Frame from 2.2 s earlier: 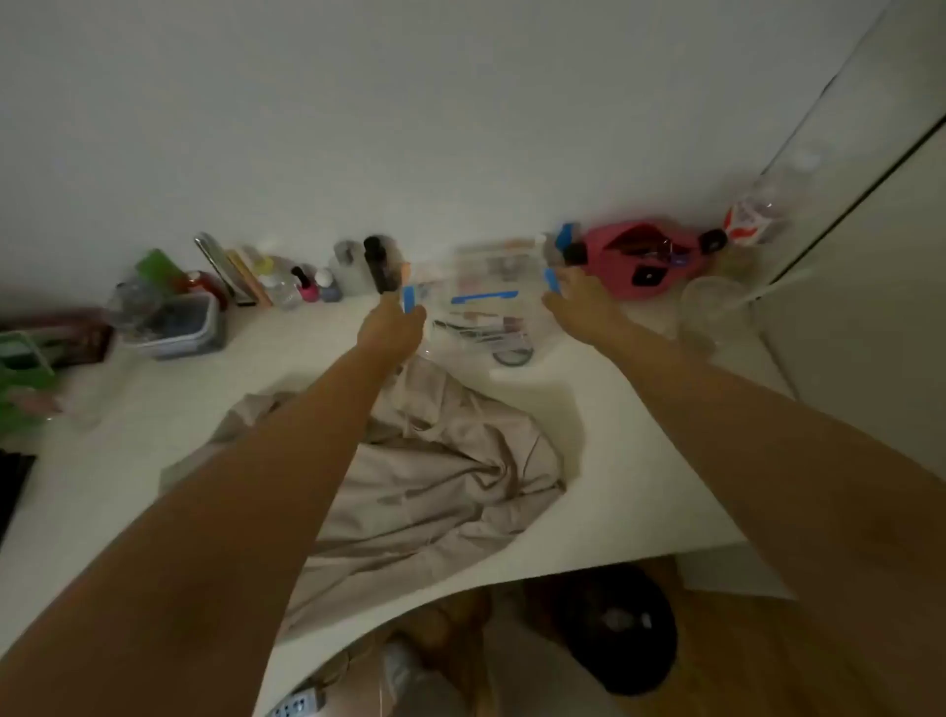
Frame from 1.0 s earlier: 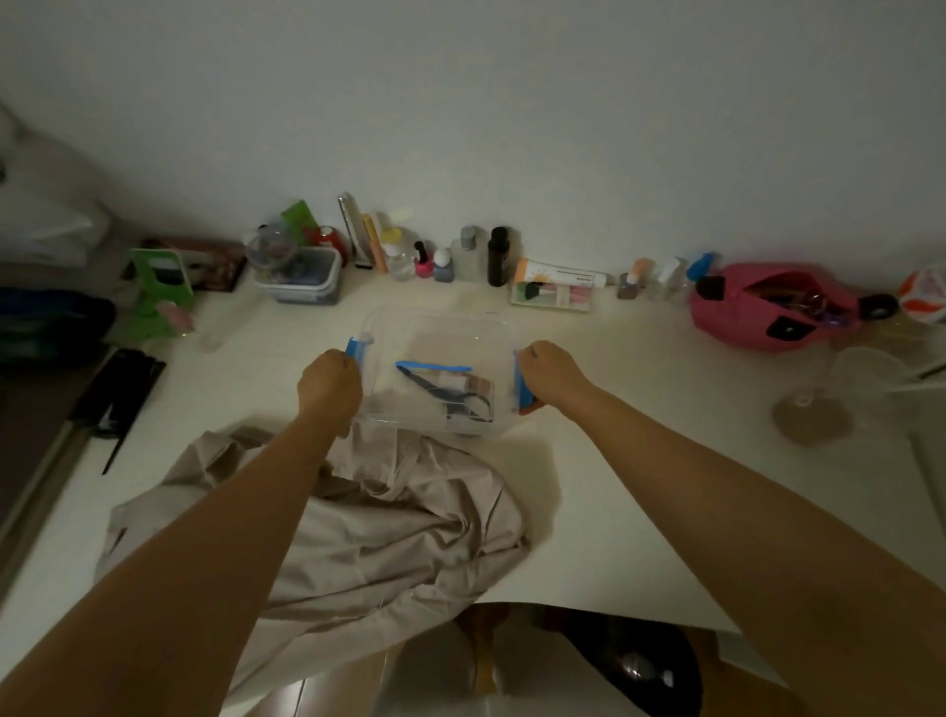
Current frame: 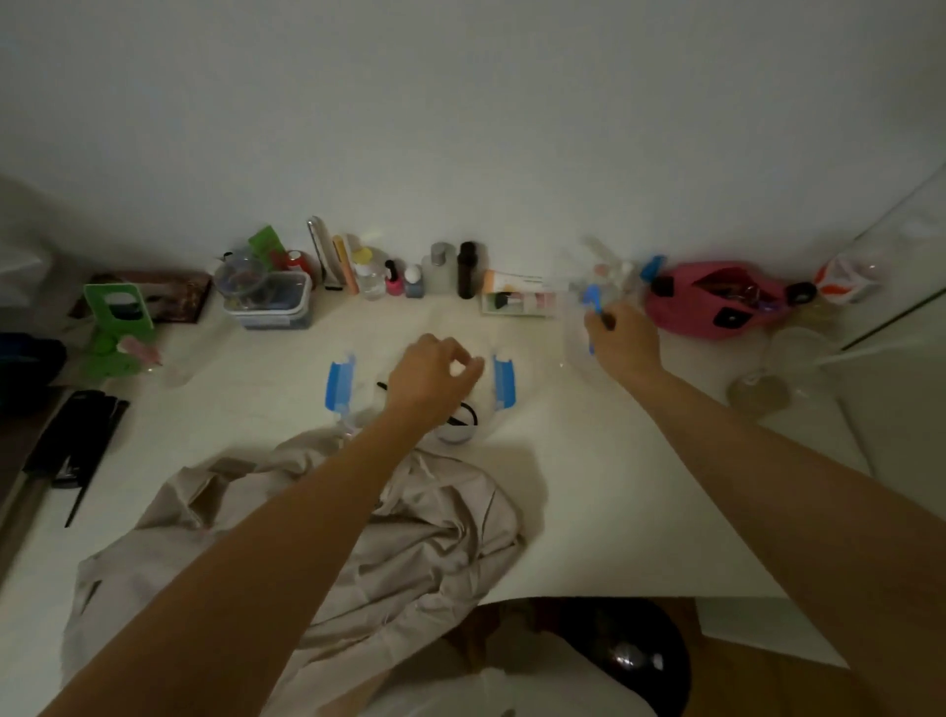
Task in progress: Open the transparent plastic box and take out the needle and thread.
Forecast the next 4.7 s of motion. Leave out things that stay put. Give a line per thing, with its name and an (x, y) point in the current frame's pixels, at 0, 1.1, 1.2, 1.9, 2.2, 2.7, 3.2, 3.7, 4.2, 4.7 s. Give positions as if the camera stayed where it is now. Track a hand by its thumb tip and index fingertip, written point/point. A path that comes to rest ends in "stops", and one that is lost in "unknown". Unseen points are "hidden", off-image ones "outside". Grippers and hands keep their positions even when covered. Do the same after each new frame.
clear plastic box with blue latches: (421, 390) (465, 376) (466, 380) (467, 383) (464, 377) (491, 331) (493, 315) stops
clear lid with blue handle: (594, 313) (585, 380) stops
black scissors: (452, 415) (452, 415) (452, 415) (452, 415) (452, 415) (452, 415) (452, 415) (452, 415) (475, 331) (480, 282)
white thread spool: hidden hidden hidden (453, 367) (458, 423) (490, 353) (462, 418) (458, 434) stops
sewing needle: hidden hidden hidden hidden hidden (433, 342) (409, 354) (386, 366) hidden hidden
left hand: (478, 356)/(461, 356) (395, 380)/(379, 354) (393, 379)/(377, 354) (421, 358)/(422, 360) (367, 359)/(366, 362) (424, 349)/(423, 350) (383, 398)/(385, 403) (374, 376)/(377, 376) (425, 326)/(425, 328) (407, 320)/(412, 319)
right hand: (593, 313)/(594, 334) (467, 380)/(462, 369) (466, 387)/(461, 370) (447, 375)/(451, 358) (447, 423)/(445, 434) (484, 355)/(483, 361) (454, 422)/(461, 414) (460, 349)/(462, 358) (500, 342)/(483, 321) (502, 305)/(494, 302)

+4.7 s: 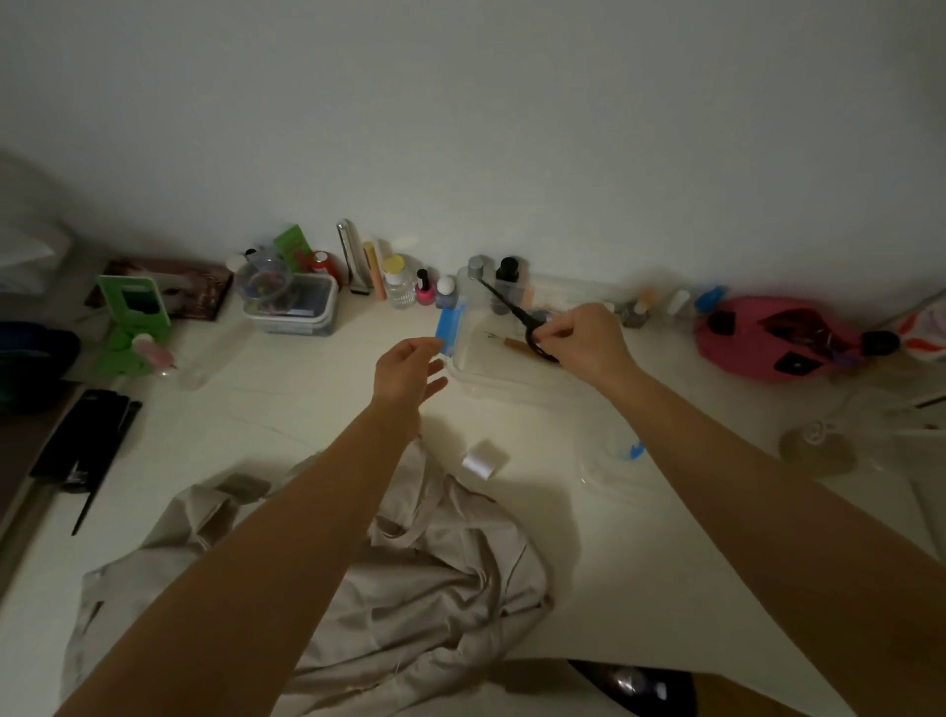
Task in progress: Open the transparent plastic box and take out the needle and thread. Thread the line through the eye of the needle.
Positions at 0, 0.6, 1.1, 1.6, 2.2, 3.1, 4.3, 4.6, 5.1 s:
black scissors: (523, 318) (387, 399) (397, 402) stops
white thread spool: (480, 463) (480, 463) (480, 463) (480, 463) (480, 463) (471, 456) (461, 439) (460, 438) (444, 433)
sewing needle: hidden (332, 410) hidden hidden hidden (403, 439) hidden hidden hidden
left hand: (435, 345)/(441, 344) (322, 420)/(328, 427) (371, 424)/(371, 428) (400, 439)/(408, 427) (396, 428)/(424, 431) (405, 446)/(411, 445) (441, 453)/(444, 448) (458, 452)/(458, 451) (445, 452)/(446, 452)
right hand: (542, 336)/(532, 331) (410, 422)/(406, 427) (378, 414)/(381, 411) (426, 414)/(431, 429) (439, 428)/(444, 449) (464, 461)/(473, 451) (455, 437)/(458, 432) (450, 437)/(459, 433) (464, 461)/(466, 468)

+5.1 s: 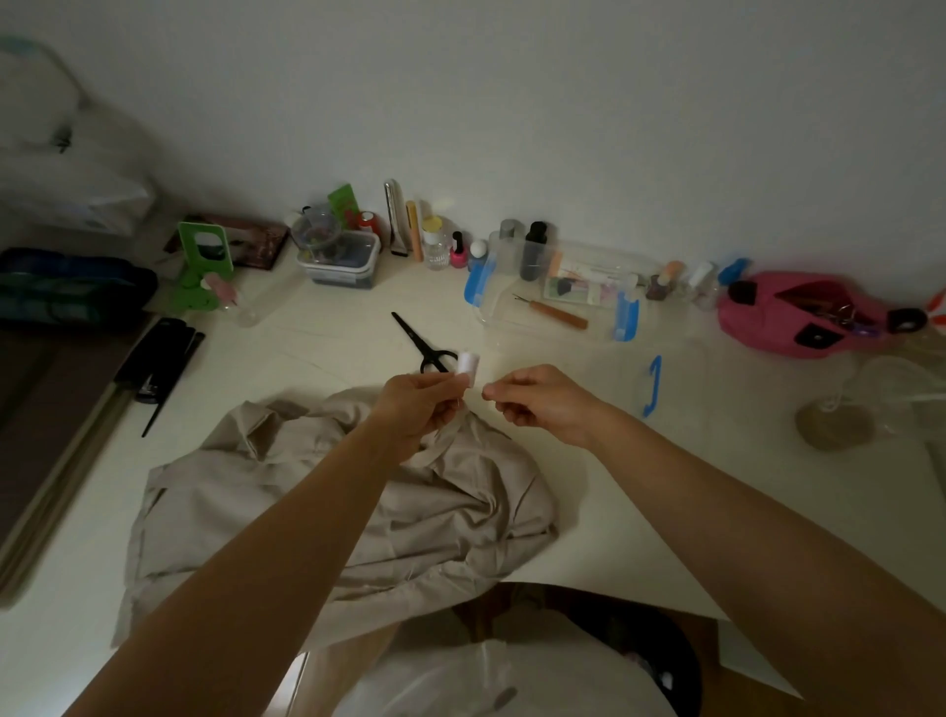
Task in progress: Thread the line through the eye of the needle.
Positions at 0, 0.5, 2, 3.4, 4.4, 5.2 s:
white thread spool: (467, 365) (485, 398) stops
right hand: (483, 391)/(485, 399) (486, 368)/(502, 375) (498, 384)/(488, 374) (479, 362)/(477, 363) stops

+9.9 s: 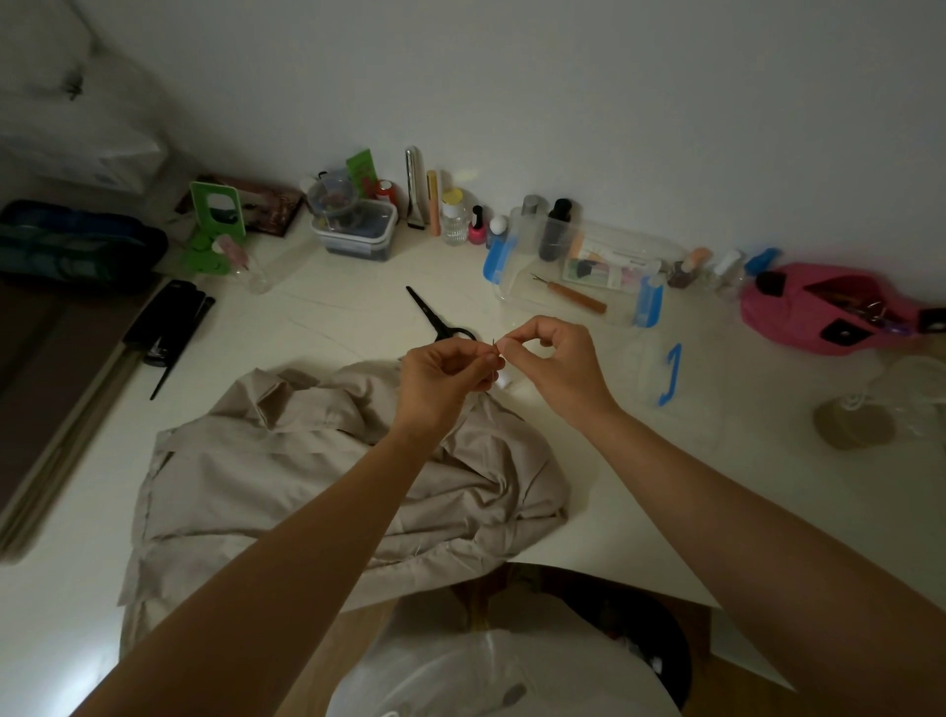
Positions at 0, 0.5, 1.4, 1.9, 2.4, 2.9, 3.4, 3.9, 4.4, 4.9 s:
sewing needle: (494, 343) (493, 344) (494, 342) (496, 343) (495, 342) (497, 342) (497, 340) (498, 344) (498, 345) (504, 366)

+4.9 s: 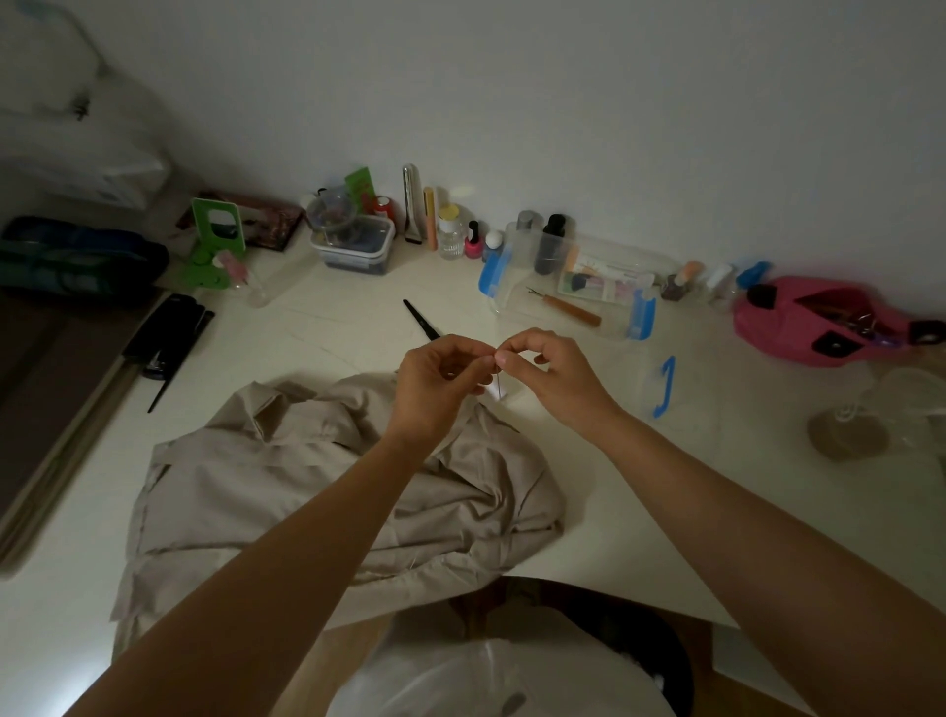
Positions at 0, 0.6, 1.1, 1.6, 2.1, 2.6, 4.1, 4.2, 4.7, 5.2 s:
sewing needle: (498, 378) (528, 390) (534, 384) (529, 382) (524, 379) (519, 377) (491, 340) stops
left hand: (491, 360)/(494, 355) (466, 347)/(480, 351) (450, 329)/(454, 339) (456, 337)/(461, 347) (460, 343)/(470, 342) (427, 351)/(419, 354) (496, 356)/(498, 361) stops
right hand: (496, 353)/(491, 352) (506, 355)/(499, 342) (513, 344)/(500, 331) (518, 342)/(503, 334) (525, 333)/(513, 316) (520, 345)/(511, 341) (560, 340)/(543, 330) (565, 341)/(550, 332) (532, 329)/(511, 316) (503, 358)/(505, 360)

